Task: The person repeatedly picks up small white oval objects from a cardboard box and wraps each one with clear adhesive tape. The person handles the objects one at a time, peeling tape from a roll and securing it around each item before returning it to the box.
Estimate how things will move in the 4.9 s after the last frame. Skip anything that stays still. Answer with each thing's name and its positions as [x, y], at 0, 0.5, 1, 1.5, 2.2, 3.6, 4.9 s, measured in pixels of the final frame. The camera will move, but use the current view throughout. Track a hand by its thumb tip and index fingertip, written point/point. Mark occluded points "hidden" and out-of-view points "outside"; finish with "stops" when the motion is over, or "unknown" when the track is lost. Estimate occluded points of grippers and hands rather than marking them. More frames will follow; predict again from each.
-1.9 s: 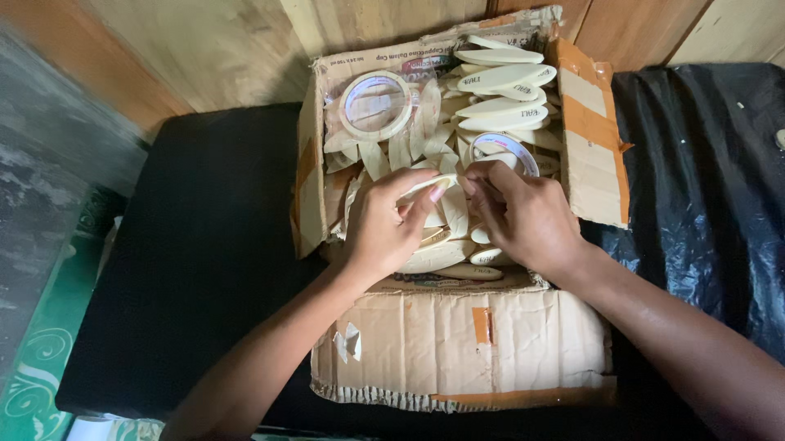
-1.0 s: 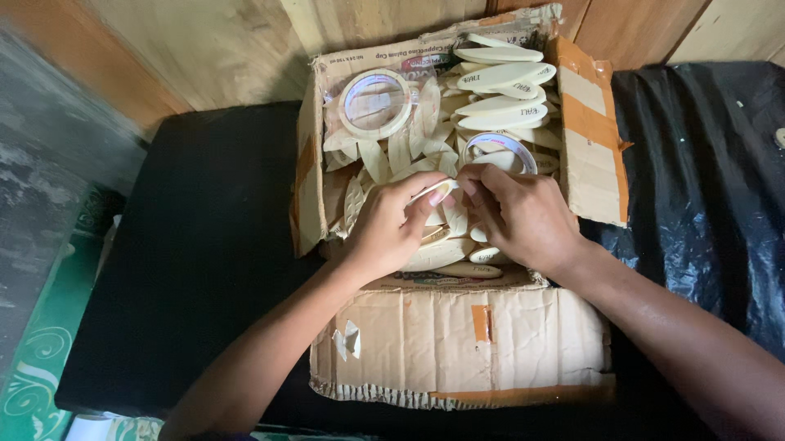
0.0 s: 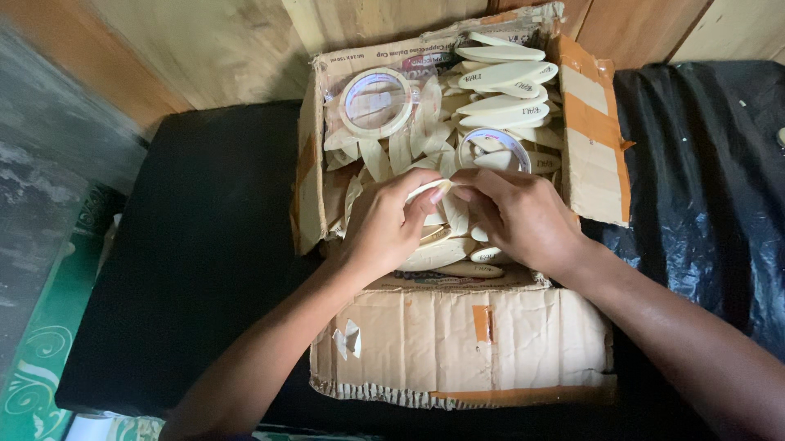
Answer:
roll of tape with blue-printed core: [494, 159] [488, 157] [513, 142] [501, 158] [526, 135] [618, 119] [539, 126]
small white oval piece: [426, 190] [435, 205] [420, 187] [402, 191] [401, 154] [524, 134] hidden
left hand: [429, 192]/[443, 183] [444, 198]/[456, 207] [425, 172]/[434, 190] [426, 171]/[422, 204] [402, 165]/[396, 126] [503, 151]/[521, 142] [363, 208]/[362, 212]
right hand: [466, 189]/[455, 185] [466, 193]/[472, 207] [484, 184]/[480, 185] [467, 187]/[466, 187] [471, 190]/[480, 174] [527, 162]/[565, 119] [487, 181]/[506, 133]

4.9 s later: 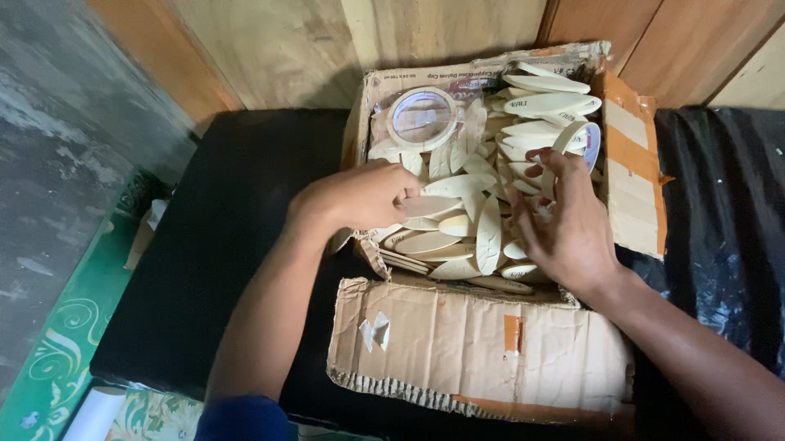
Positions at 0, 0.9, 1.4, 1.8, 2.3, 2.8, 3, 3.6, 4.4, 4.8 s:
roll of tape with blue-printed core: [575, 151] [550, 162] [546, 165] [539, 161] [539, 168] [555, 170] [564, 166] [562, 166] [555, 180] [551, 187]
small white oval piece: [426, 206] [469, 194] [465, 178] [478, 204] [480, 197] [461, 187] [450, 194] [449, 181] [466, 177] [492, 162]
left hand: [399, 211]/[397, 215] [482, 205]/[489, 173] [469, 167]/[476, 156] [500, 210]/[506, 167] [486, 199]/[496, 205] [480, 179]/[480, 181] [477, 193]/[469, 137] [453, 184]/[460, 167] [464, 188]/[482, 174] [464, 182]/[475, 164]
right hand: [519, 197]/[543, 154] [507, 214]/[506, 165] [522, 213]/[532, 155] [520, 213]/[521, 180] [510, 212]/[512, 171] [511, 195]/[502, 178] [526, 191]/[516, 178] [524, 189]/[518, 188] [517, 202]/[513, 199] [516, 201]/[512, 201]

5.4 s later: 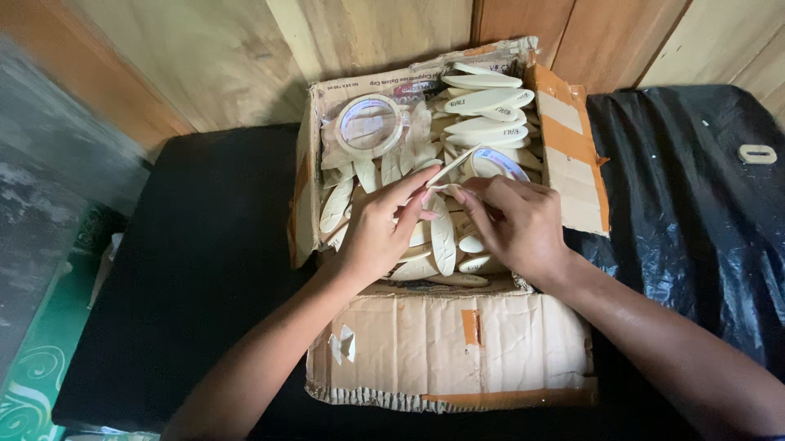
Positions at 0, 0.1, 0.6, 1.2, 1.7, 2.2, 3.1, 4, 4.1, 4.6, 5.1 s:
small white oval piece: [451, 167] [452, 167] [451, 171] [452, 175] [452, 176] [451, 179] [430, 189] stops
right hand: [461, 192]/[468, 200] [455, 189]/[474, 207] [457, 190]/[462, 190] [456, 191]/[472, 195] [455, 193]/[469, 186] [454, 190]/[469, 185] [459, 194]/[461, 190] [463, 194]/[465, 191] [459, 195]/[460, 191] stops

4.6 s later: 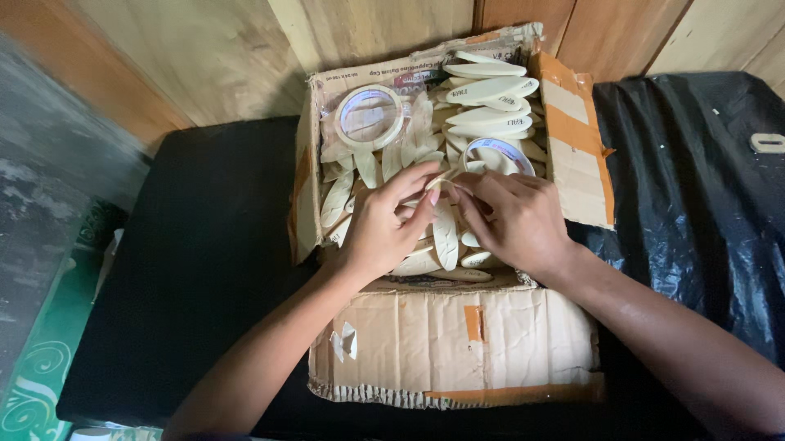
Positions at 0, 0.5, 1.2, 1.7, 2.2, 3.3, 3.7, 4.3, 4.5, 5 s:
left hand: [431, 200]/[438, 172] [418, 194]/[441, 170] [425, 194]/[446, 177] [430, 199]/[444, 176] [431, 202]/[439, 177] [416, 185]/[427, 170] [419, 189]/[436, 172] stops
right hand: [460, 190]/[459, 187] [466, 183]/[459, 181] [465, 186]/[459, 186] [463, 187]/[457, 188] [461, 187]/[450, 185] [462, 191]/[463, 186] [457, 184]/[460, 183] [463, 183]/[464, 184] [462, 181]/[464, 183] [464, 180]/[466, 160]

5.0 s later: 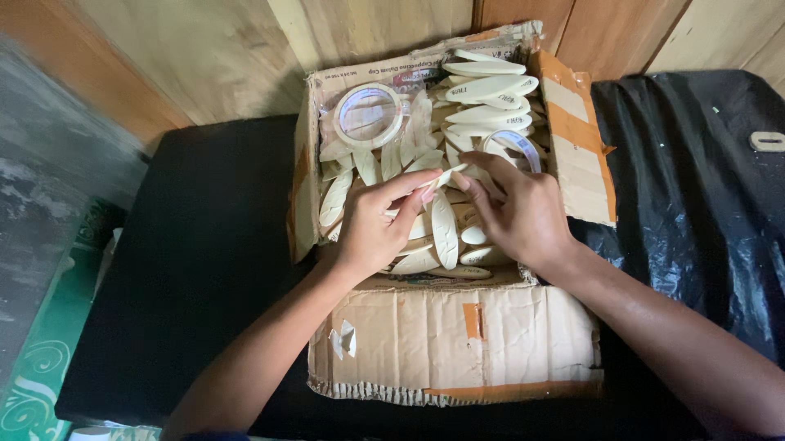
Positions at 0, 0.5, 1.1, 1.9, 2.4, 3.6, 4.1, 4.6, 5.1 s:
small white oval piece: [440, 179] [432, 183] [419, 175] [431, 174] [432, 180] stops
left hand: [421, 191]/[440, 173] [425, 197]/[438, 174] [406, 184]/[420, 166] [412, 185]/[429, 168] [419, 186]/[433, 174] stops
right hand: [463, 178]/[465, 158] [459, 184]/[457, 169] [459, 190]/[440, 162] [452, 180]/[451, 174] [458, 174]/[465, 191] [466, 175]/[465, 179] [464, 177]/[463, 178] [464, 175]/[470, 188] [458, 172]/[478, 193]

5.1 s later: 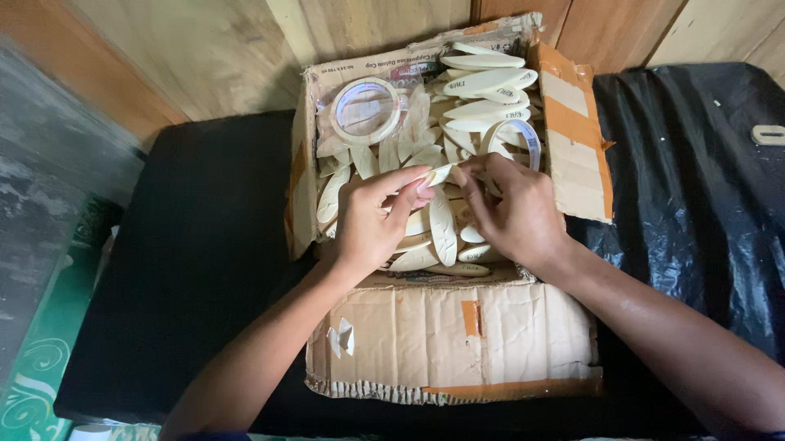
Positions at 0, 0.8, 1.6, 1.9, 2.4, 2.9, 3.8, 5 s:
roll of tape with blue-printed core: [510, 151] [507, 152] [499, 145] [509, 146] [504, 148] [504, 149] [501, 152] [494, 154]
small white oval piece: [433, 178] [424, 181] [432, 168] [435, 167] [431, 176] [430, 177] [416, 191] [428, 178]
left hand: [423, 185]/[435, 171] [423, 192]/[435, 168] [404, 188]/[427, 167] [402, 185]/[425, 166] [409, 176]/[425, 166] [411, 177]/[428, 169] [429, 196]/[433, 172] [408, 182]/[428, 171]
right hand: [456, 169]/[477, 190] [459, 175]/[455, 163] [463, 186]/[459, 159] [456, 173]/[461, 170] [464, 174]/[463, 172] [466, 173]/[465, 171] [459, 176]/[455, 167] [465, 176]/[459, 173]

